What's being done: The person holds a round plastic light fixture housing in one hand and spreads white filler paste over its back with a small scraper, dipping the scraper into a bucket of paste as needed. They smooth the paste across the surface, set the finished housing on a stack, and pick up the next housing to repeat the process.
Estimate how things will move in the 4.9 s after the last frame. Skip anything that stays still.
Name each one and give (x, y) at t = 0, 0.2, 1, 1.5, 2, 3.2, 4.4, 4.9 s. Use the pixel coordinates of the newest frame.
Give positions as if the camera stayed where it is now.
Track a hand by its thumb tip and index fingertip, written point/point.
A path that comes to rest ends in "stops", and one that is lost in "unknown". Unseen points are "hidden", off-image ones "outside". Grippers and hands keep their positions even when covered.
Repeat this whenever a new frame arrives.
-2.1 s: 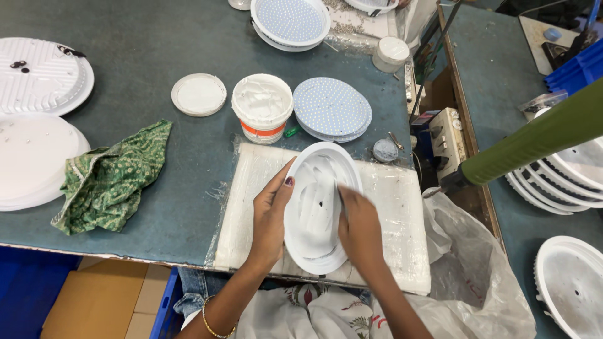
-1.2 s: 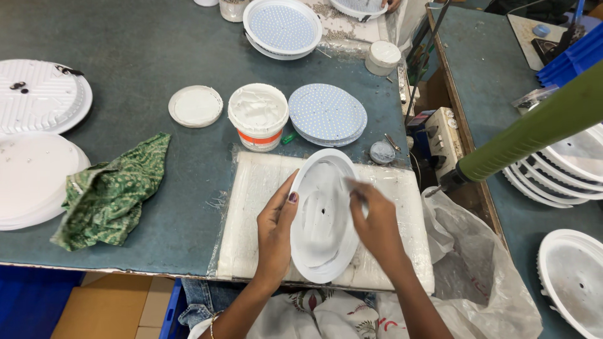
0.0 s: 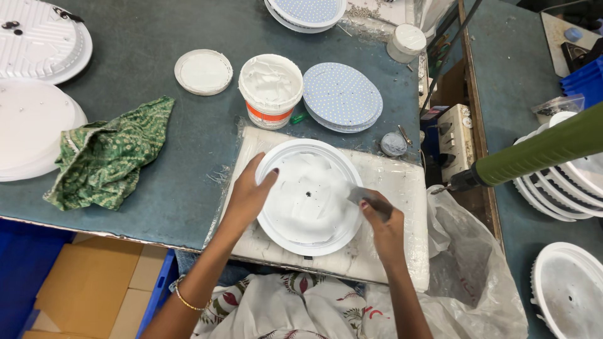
small metal scraper: (368, 200) (372, 201) (394, 173) (369, 141) (345, 137) (278, 89) (302, 79) (296, 82)
round LED board: (342, 93) (342, 93) (368, 76) (297, 175) (278, 187) (228, 180) (244, 168) (243, 167)
left hand: (278, 170)/(267, 151) (312, 158)/(301, 128) (347, 99)/(342, 97) (231, 158)/(250, 150) (211, 186)/(273, 168) (159, 194)/(207, 166) (181, 176)/(225, 151) (181, 177)/(224, 154)
right hand: (359, 207)/(356, 196) (368, 205)/(366, 199) (394, 178)/(383, 175) (375, 147)/(361, 149) (355, 142)/(344, 137) (284, 86)/(282, 86) (309, 78)/(299, 72) (300, 85)/(291, 78)

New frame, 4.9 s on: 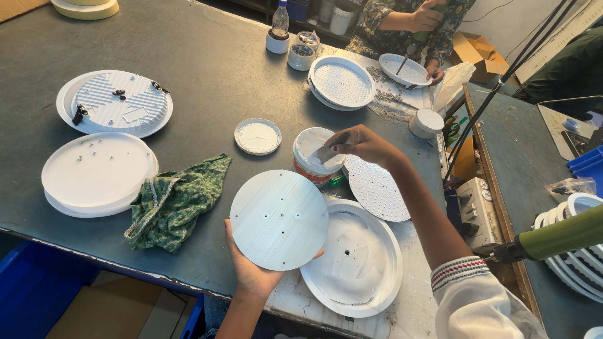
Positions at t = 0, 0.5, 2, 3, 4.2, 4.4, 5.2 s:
small metal scraper: (332, 148) (341, 124) (359, 210) (349, 210) (355, 216) (349, 214) (325, 274)
round LED board: (279, 219) (280, 217) (310, 231) (323, 232) (313, 228) stops
left hand: (226, 224)/(261, 206) (226, 220)/(261, 201) (274, 255)/(303, 236) (305, 257)/(320, 220) (281, 231)/(309, 221) (289, 239)/(312, 229) (284, 232)/(310, 221)
right hand: (335, 150)/(327, 144) (352, 126)/(344, 120) (362, 210)/(353, 211) (347, 224)/(346, 202) (350, 225)/(349, 209) (342, 218)/(340, 215) (327, 281)/(316, 259)

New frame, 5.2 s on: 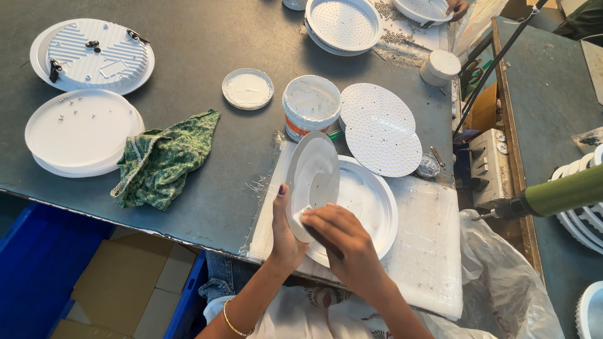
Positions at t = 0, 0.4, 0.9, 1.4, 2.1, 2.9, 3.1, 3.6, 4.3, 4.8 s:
small metal scraper: (317, 231) (355, 175) (343, 215) (350, 176) (345, 201) (346, 215) (346, 180) (329, 227) (316, 230) (331, 206)
round LED board: (313, 186) (319, 191) (305, 182) (312, 179) (312, 175) (314, 175) (307, 173) (308, 176) (302, 180) (310, 184)
left hand: (277, 190)/(306, 179) (276, 183)/(309, 173) (259, 181)/(297, 166) (269, 182)/(304, 166) (277, 192)/(306, 176) (297, 215)/(308, 173) (283, 210)/(306, 187) (282, 209)/(307, 190) (272, 205)/(300, 189) (281, 206)/(307, 190)
right hand: (320, 237)/(307, 217) (362, 182)/(347, 168) (354, 221)/(340, 202) (356, 186)/(345, 166) (343, 203)/(339, 189) (339, 216)/(336, 214) (337, 183)/(337, 177) (325, 223)/(321, 209) (316, 232)/(309, 209) (325, 213)/(321, 197)

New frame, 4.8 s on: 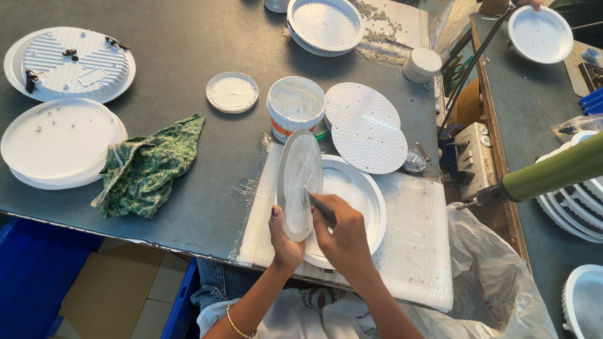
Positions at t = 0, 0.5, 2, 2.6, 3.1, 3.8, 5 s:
small metal scraper: (320, 206) (317, 170) (332, 168) (349, 170) (337, 228) (392, 196) (447, 202)
round LED board: (300, 186) (312, 189) (310, 201) (308, 202) (301, 197) (301, 195) (330, 212)
left hand: (271, 208)/(297, 192) (278, 201)/(304, 184) (266, 184)/(307, 174) (258, 184)/(298, 172) (247, 183)/(283, 168) (242, 179)/(283, 163) (339, 269)/(346, 221)
right hand: (315, 214)/(311, 198) (319, 180)/(310, 158) (333, 175)/(320, 154) (351, 181)/(334, 161) (350, 235)/(327, 213) (389, 205)/(387, 188) (451, 205)/(456, 193)

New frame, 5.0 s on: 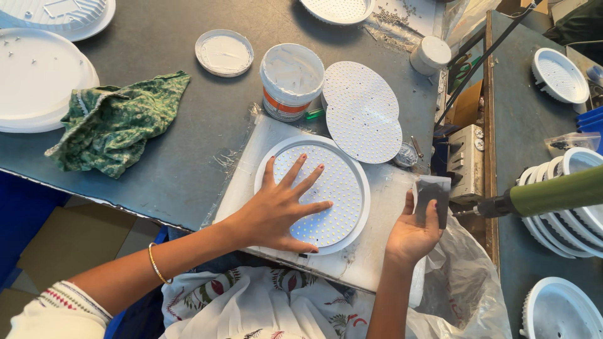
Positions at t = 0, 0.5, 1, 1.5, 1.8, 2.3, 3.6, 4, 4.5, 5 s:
round white light housing: (312, 195) (312, 195) (309, 205) (214, 17) outside outside hidden hidden hidden hidden
small metal scraper: (432, 201) (423, 205) (409, 203) (401, 201) (396, 196) (394, 193) (380, 125) (374, 127) (368, 129) (450, 277)
round LED board: (313, 196) (311, 195) (305, 204) (214, 23) outside outside hidden hidden hidden hidden
left hand: (314, 254)/(328, 206) (295, 204)/(295, 168) (259, 196)/(262, 165) (153, 25)/(157, 22) outside outside outside outside (295, 237)/(311, 222) (255, 178)/(260, 176)
right hand: (435, 203)/(441, 192) (426, 209)/(427, 199) (414, 206)/(415, 194) (408, 203)/(406, 191) (401, 197)/(401, 189) (398, 195)/(398, 188) (384, 121)/(387, 108) (377, 124)/(382, 109) (374, 132)/(375, 129) (448, 288)/(455, 281)

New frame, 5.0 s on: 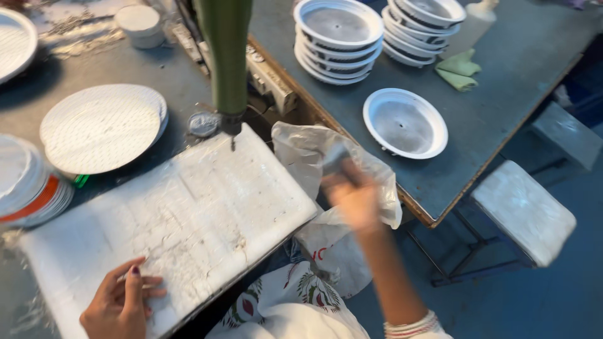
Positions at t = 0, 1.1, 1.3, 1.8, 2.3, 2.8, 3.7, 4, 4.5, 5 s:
small metal scraper: (338, 164) (405, 182) (303, 196) (74, 133) (86, 157) (62, 138) (65, 147) (64, 138) (90, 149) (135, 224)
round white light housing: (404, 124) (350, 180) (242, 231) (158, 279) (166, 274) (166, 275) (164, 275) (164, 274) (146, 272) (130, 267)
left hand: (133, 273)/(139, 265) (151, 255)/(183, 221) (113, 257)/(184, 215) (93, 327)/(117, 292) (108, 318)/(138, 280) (106, 319)/(140, 279) (99, 318)/(133, 277) (99, 317)/(134, 275) (75, 309)/(87, 266) (63, 296)/(55, 265)
right hand: (344, 172)/(343, 163) (414, 177)/(407, 173) (306, 188)/(299, 187) (89, 142)/(75, 137) (100, 151)/(95, 173) (67, 140)/(51, 139) (54, 154)/(53, 134) (53, 143)/(55, 126) (108, 142)/(86, 135) (172, 240)/(132, 226)

